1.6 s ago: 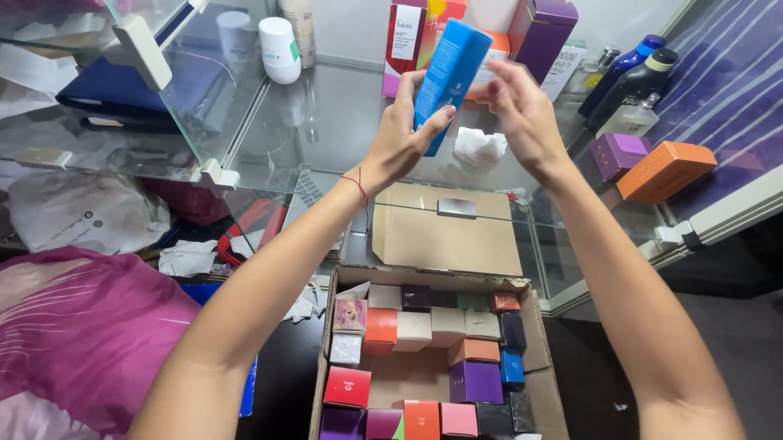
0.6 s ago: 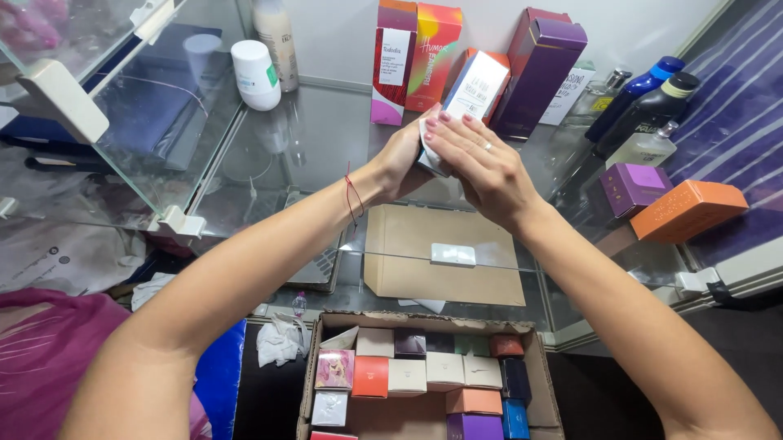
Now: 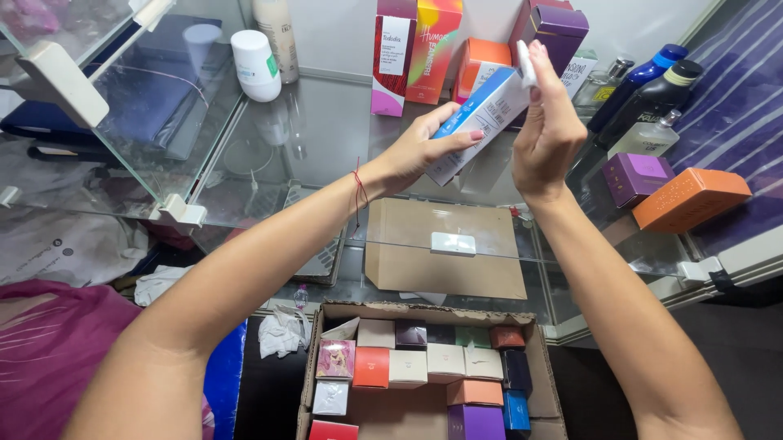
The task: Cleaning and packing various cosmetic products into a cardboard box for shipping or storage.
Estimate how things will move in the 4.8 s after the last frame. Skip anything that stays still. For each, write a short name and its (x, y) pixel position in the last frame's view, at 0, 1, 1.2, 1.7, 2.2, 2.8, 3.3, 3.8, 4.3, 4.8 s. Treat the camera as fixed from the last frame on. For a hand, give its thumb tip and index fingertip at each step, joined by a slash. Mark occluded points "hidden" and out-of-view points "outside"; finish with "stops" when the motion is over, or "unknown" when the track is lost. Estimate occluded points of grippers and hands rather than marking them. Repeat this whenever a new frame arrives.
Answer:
blue and white cosmetic carton: (480, 120) (452, 86) (456, 83) (464, 131) (460, 75) (477, 124) (461, 91) (431, 65) (468, 82) (433, 63)
white cleaning wipe: (526, 65) (429, 132) (423, 134) (496, 78) (425, 134) (524, 67) (487, 92) (439, 149) (458, 154) (475, 133)
left hand: (479, 135)/(486, 121) (431, 78)/(471, 96) (434, 76)/(477, 115) (467, 118)/(472, 126) (431, 74)/(470, 98) (472, 128)/(488, 124) (460, 105)/(464, 90) (431, 86)/(431, 64) (469, 113)/(457, 90) (439, 88)/(420, 49)
right hand: (542, 89)/(535, 54) (443, 152)/(422, 142) (443, 151)/(415, 141) (506, 95)/(499, 76) (447, 149)/(418, 138) (538, 93)/(533, 59) (483, 108)/(485, 66) (450, 128)/(429, 133) (468, 142)/(470, 138) (491, 137)/(461, 111)

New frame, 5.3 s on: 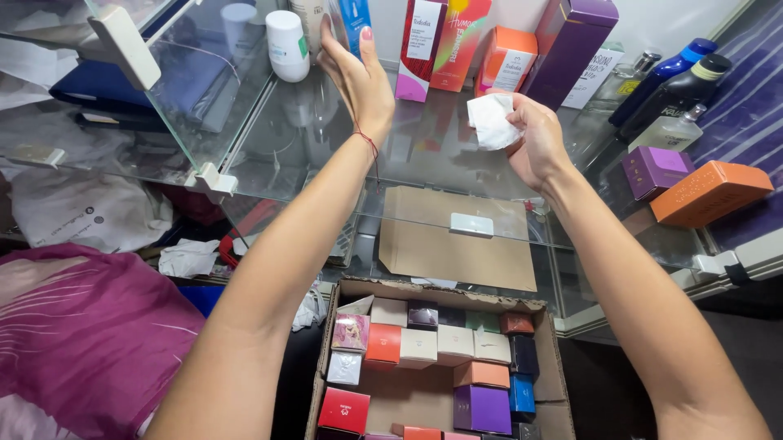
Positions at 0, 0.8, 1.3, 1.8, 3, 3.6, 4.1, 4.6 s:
blue and white cosmetic carton: (352, 22) (370, 28) (382, 27) (391, 31) (393, 24) stops
white cleaning wipe: (493, 121) (492, 123) (489, 125) (487, 128) (493, 131) (500, 137) stops
tall beige carton with pink top: (350, 332) (350, 332) (350, 332) (350, 332) (350, 332) (350, 332) (359, 322) (496, 151)
left hand: (360, 32)/(325, 17) (391, 45)/(356, 36) (376, 63)/(368, 36) (390, 61)/(375, 41) (466, 89)/(463, 82) (477, 116)/(463, 129) (476, 116)/(461, 131) (373, 48)/(414, 36)
right hand: (510, 124)/(483, 101) (508, 123)/(486, 97) (505, 125)/(483, 100) (504, 127)/(481, 101) (489, 143)/(481, 139) (383, 359)/(368, 327) (351, 347)/(351, 300) (583, 140)/(582, 96)

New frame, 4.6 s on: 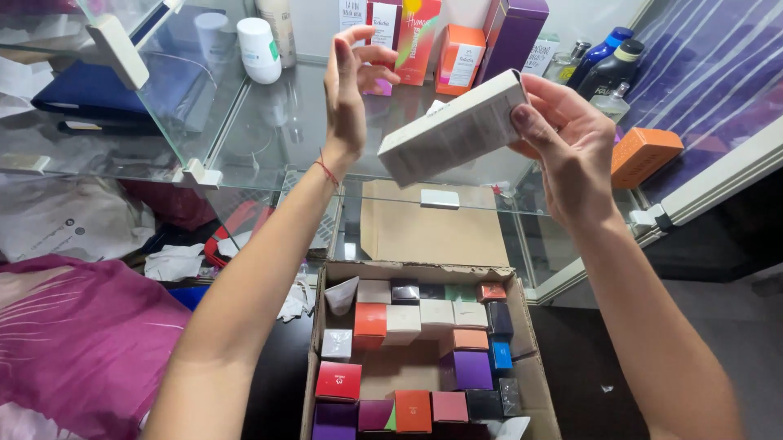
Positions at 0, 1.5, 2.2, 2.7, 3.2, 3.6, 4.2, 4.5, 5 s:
tall beige carton with pink top: (453, 128) (404, 108) (404, 106) (406, 102) (405, 99) (405, 101) (400, 109) (393, 99) (401, 55)
dark purple spray bottle: hidden hidden hidden hidden hidden hidden (465, 112) (463, 88) (494, 104)
small dark bottle cap: hidden hidden hidden hidden hidden hidden hidden (494, 73) (538, 73)
left hand: (339, 45)/(375, 35) (447, 123)/(456, 77) (450, 114)/(463, 68) (453, 108)/(458, 84) (456, 103)/(448, 83) (459, 114)/(456, 72) (450, 128)/(460, 87) (464, 111)/(455, 66) (422, 56)/(399, 17)
right hand: (521, 112)/(520, 78) (453, 92)/(441, 88) (478, 77)/(457, 79) (481, 95)/(460, 89) (460, 91)/(453, 102) (457, 98)/(449, 83) (443, 114)/(444, 102) (501, 71)/(492, 65) (553, 69)/(543, 64)

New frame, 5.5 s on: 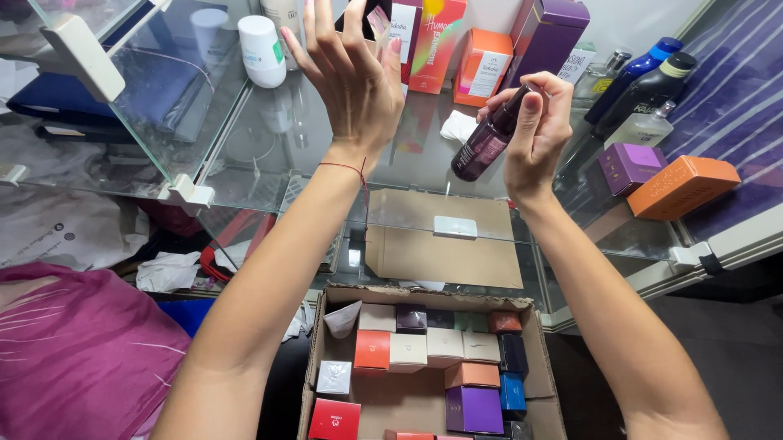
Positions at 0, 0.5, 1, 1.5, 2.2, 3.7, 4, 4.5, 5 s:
white cleaning wipe: (459, 126) (459, 126) (459, 126) (459, 126) (461, 125) (535, 93) (541, 98) (497, 109) (473, 105)
dark purple spray bottle: (489, 139) (479, 132) (469, 123) (450, 99) (450, 84) (471, 106) (470, 101) (457, 95) (449, 105)
small dark bottle cap: (522, 98) (515, 99) (514, 95) (519, 123) hidden (510, 139) stops
left hand: (390, 38)/(358, 5) (491, 172)/(485, 86) (472, 144)/(483, 100) (462, 120)/(447, 85) (462, 102)/(448, 63) (485, 120)/(473, 84) (478, 112)/(471, 76) (468, 98)/(456, 69) (469, 108)/(452, 82)
right hand: (533, 95)/(524, 87) (533, 92)/(518, 90) (533, 80)/(520, 84) (517, 128)/(514, 114) (463, 138)/(449, 136) (524, 79)/(516, 80) (540, 77)/(531, 81) (492, 99)/(488, 80) (486, 121)/(461, 93)

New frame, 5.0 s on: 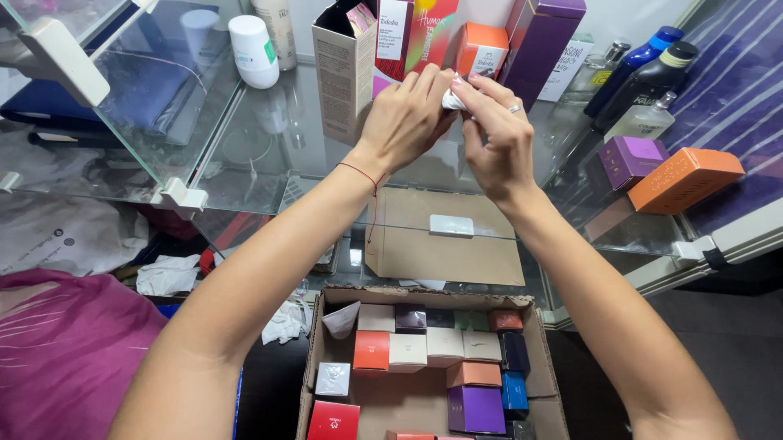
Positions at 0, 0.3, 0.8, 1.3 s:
white cleaning wipe: (454, 98) (477, 85) (485, 97) (521, 108)
dark purple spray bottle: (444, 100) (453, 96) (467, 113) (459, 97)
left hand: (464, 103)/(446, 78) (468, 106)/(451, 77) (472, 102)/(461, 108) (460, 91)/(446, 90)
right hand: (481, 116)/(455, 88) (499, 104)/(479, 78) (498, 106)/(480, 98) (548, 100)/(517, 91)

